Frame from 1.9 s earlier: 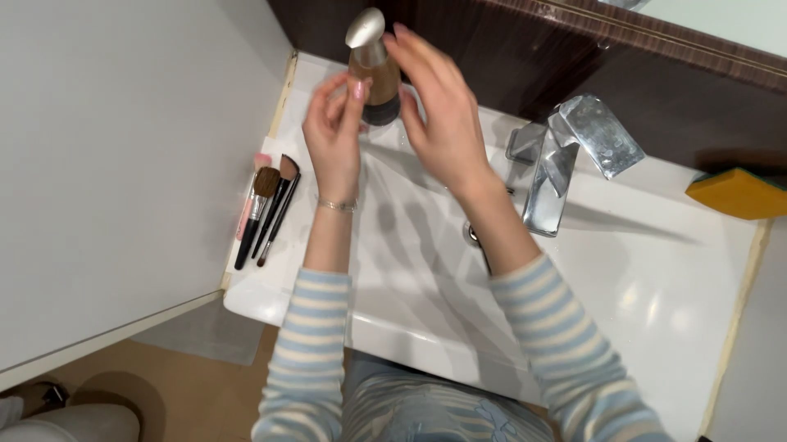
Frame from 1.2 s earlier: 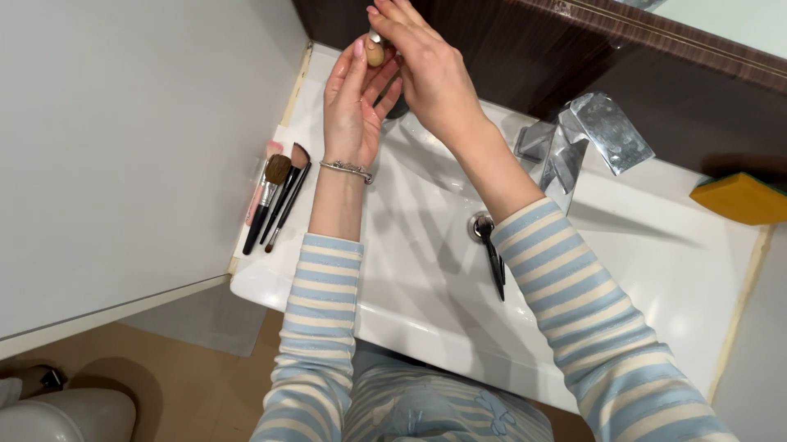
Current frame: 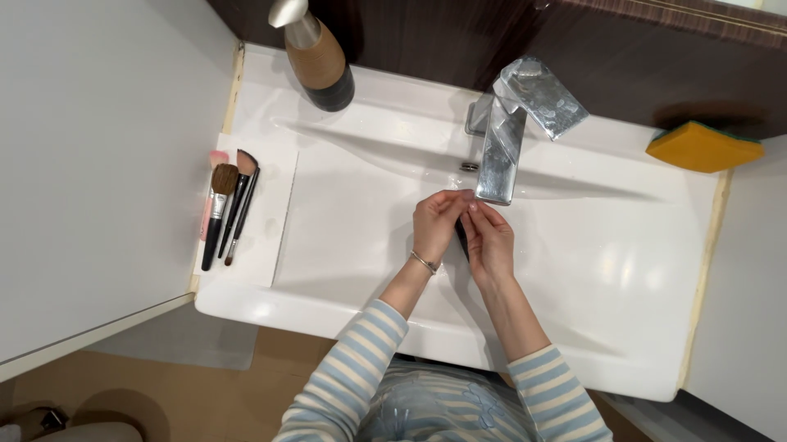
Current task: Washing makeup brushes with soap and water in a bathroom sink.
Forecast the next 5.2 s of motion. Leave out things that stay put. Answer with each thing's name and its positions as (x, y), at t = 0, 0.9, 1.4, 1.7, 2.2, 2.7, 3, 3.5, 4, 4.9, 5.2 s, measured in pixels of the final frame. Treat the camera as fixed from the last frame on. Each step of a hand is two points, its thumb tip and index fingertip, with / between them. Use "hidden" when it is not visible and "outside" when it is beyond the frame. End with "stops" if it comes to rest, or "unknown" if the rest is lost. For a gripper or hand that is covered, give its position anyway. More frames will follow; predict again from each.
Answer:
small beige makeup sponge: hidden (438, 244) (444, 235) (446, 231) (446, 234) (451, 229) (440, 227) hidden hidden (474, 197) (476, 195)
left hand: (468, 199)/(469, 194) (400, 178)/(462, 164) (398, 184)/(457, 168) (394, 182)/(450, 164) (393, 184)/(448, 168) (392, 183)/(445, 167) (395, 182)/(441, 169) (461, 182)/(479, 172) (478, 208)/(478, 183) stops
right hand: (474, 207)/(475, 203) (440, 256)/(434, 244) (452, 243)/(444, 236) (452, 240)/(447, 233) (456, 241)/(452, 229) (455, 238)/(453, 224) (452, 246)/(435, 227) (466, 202)/(462, 196) (479, 205)/(481, 204) (480, 202)/(484, 203) (476, 201)/(479, 194)

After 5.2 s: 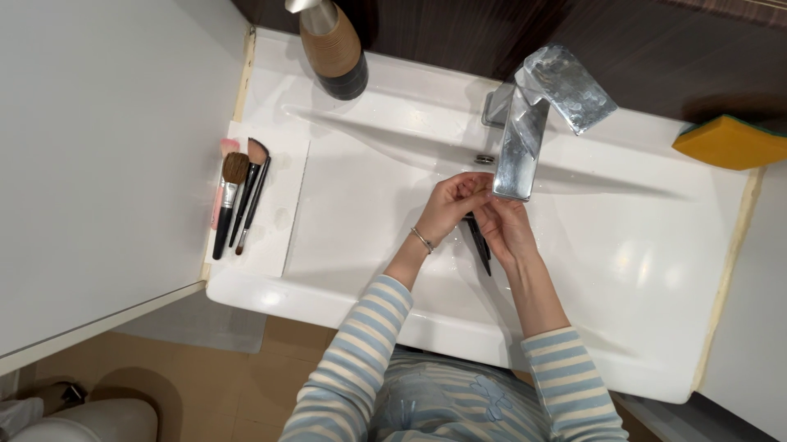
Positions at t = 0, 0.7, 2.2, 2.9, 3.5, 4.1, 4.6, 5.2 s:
small beige makeup sponge: (487, 187) (487, 187) hidden (482, 191) (488, 185) (490, 197) (482, 201) (471, 207)
left hand: (493, 198)/(489, 179) (495, 204)/(488, 174) (487, 197)/(499, 177) (485, 212)/(477, 181) (475, 187)/(487, 174) (491, 193)/(494, 185) (448, 144)/(502, 151) (429, 138)/(501, 135)
right hand: (487, 193)/(491, 186) (482, 190)/(482, 182) (494, 193)/(490, 197) (484, 175)/(478, 184) (480, 182)/(471, 204) (506, 186)/(490, 203) (493, 190)/(504, 188) (469, 218)/(472, 200)

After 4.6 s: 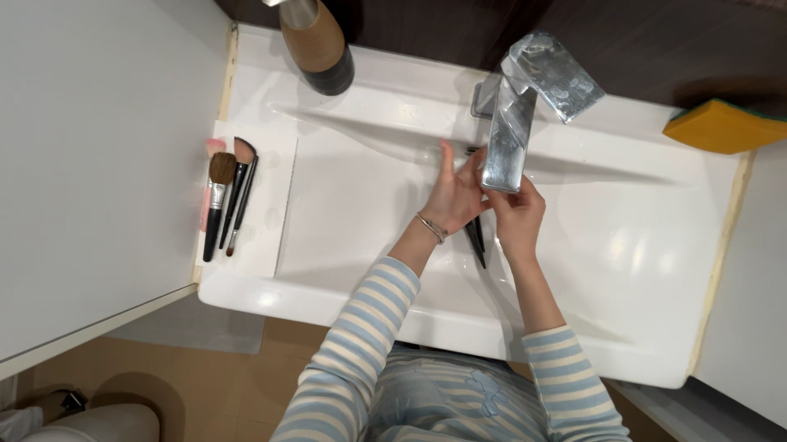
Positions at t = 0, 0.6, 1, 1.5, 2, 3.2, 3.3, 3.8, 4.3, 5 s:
small beige makeup sponge: (474, 195) (462, 202) (469, 196) (477, 188) hidden (460, 183) (463, 182) (468, 180) (473, 179) (475, 181)
left hand: (437, 138)/(492, 144) (418, 133)/(491, 128) (484, 193)/(479, 160) (481, 208)/(474, 166) (403, 177)/(410, 165) (427, 188)/(430, 172) (438, 189)/(446, 175) (476, 184)/(475, 179) (473, 183)/(467, 179) (467, 179)/(470, 178)
right hand: (484, 184)/(495, 182) (461, 213)/(463, 195) (480, 185)/(479, 181) (486, 162)/(468, 166) (484, 152)/(471, 190) (455, 187)/(461, 168) (456, 189)/(462, 170) (472, 197)/(472, 187) (475, 157)/(514, 117) (469, 187)/(473, 147)

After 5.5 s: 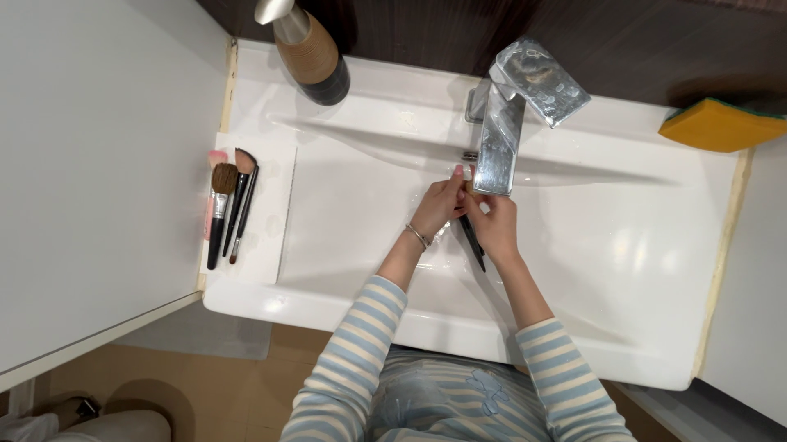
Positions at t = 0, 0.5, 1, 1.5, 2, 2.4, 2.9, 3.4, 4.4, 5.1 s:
left hand: (460, 169)/(466, 199) (442, 176)/(449, 184) (430, 173)/(440, 178) (480, 209)/(475, 178) (476, 196)/(473, 196) (470, 216)/(458, 165) (477, 199)/(477, 175) (480, 194)/(478, 178) (485, 212)/(480, 172) (467, 187)/(470, 186)
right hand: (463, 197)/(465, 198) (456, 190)/(459, 173) (478, 174)/(461, 176) (480, 182)/(472, 194) (477, 190)/(479, 199) (470, 180)/(461, 176) (491, 167)/(468, 180) (500, 168)/(475, 200) (476, 187)/(479, 186) (477, 183)/(482, 205)

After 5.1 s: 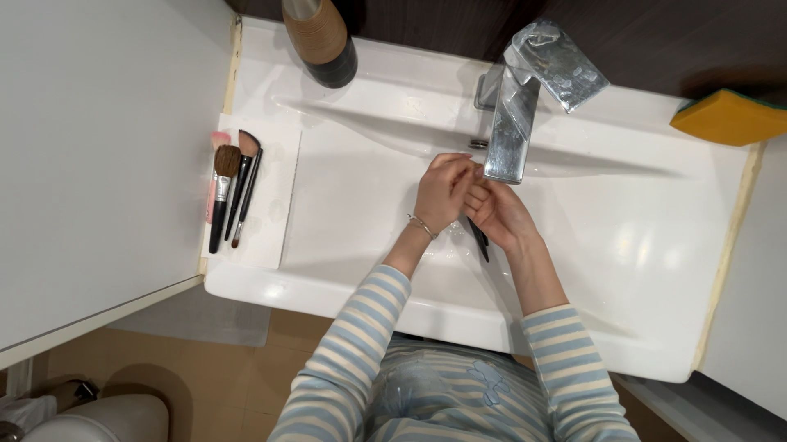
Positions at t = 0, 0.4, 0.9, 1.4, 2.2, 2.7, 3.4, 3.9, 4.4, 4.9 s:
small beige makeup sponge: (484, 180) (485, 180) hidden hidden (477, 165) (476, 169) (476, 173) (486, 177) (496, 182) (487, 175)
left hand: (473, 173)/(475, 172) (495, 190)/(495, 158) (476, 178)/(481, 171) (475, 163)/(481, 184) (478, 179)/(475, 178) (475, 166)/(456, 161) (485, 179)/(492, 169) (482, 166)/(488, 165) (490, 173)/(505, 170) (485, 174)/(487, 170)
right hand: (483, 169)/(488, 192) (489, 166)/(489, 166) (502, 159)/(496, 182) (488, 179)/(485, 172) (484, 173)/(475, 159) (485, 166)/(474, 171) (499, 162)/(475, 189) (523, 182)/(490, 192) (498, 209)/(490, 216) (497, 215)/(491, 219)

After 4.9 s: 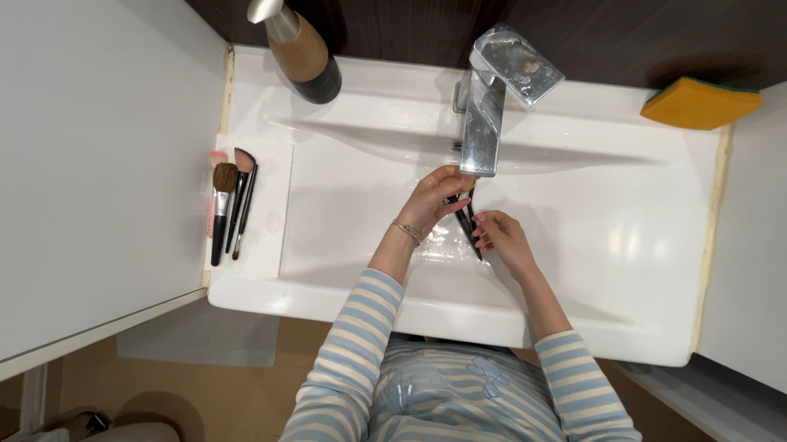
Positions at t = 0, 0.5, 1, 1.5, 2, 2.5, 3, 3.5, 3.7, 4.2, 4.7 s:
small beige makeup sponge: (466, 177) hidden hidden hidden (450, 174) (459, 208) (448, 203) (442, 198) (437, 201) (363, 204) (202, 244)
left hand: (464, 177)/(466, 172) (470, 176)/(473, 161) (464, 166)/(465, 165) (451, 170)/(456, 163) (458, 179)/(458, 168) (455, 220)/(454, 192) (443, 212)/(415, 164) (446, 219)/(433, 186) (441, 218)/(437, 189) (368, 211)/(366, 197) (207, 254)/(199, 246)
right hand: (481, 215)/(476, 220) (480, 215)/(475, 220) (478, 213)/(472, 218) (480, 181)/(469, 184) (482, 191)/(471, 196) (456, 179)/(442, 189) (450, 195)/(433, 193) (442, 194)/(440, 187) (437, 197)/(434, 193) (423, 207)/(414, 206) (419, 224)/(418, 218)

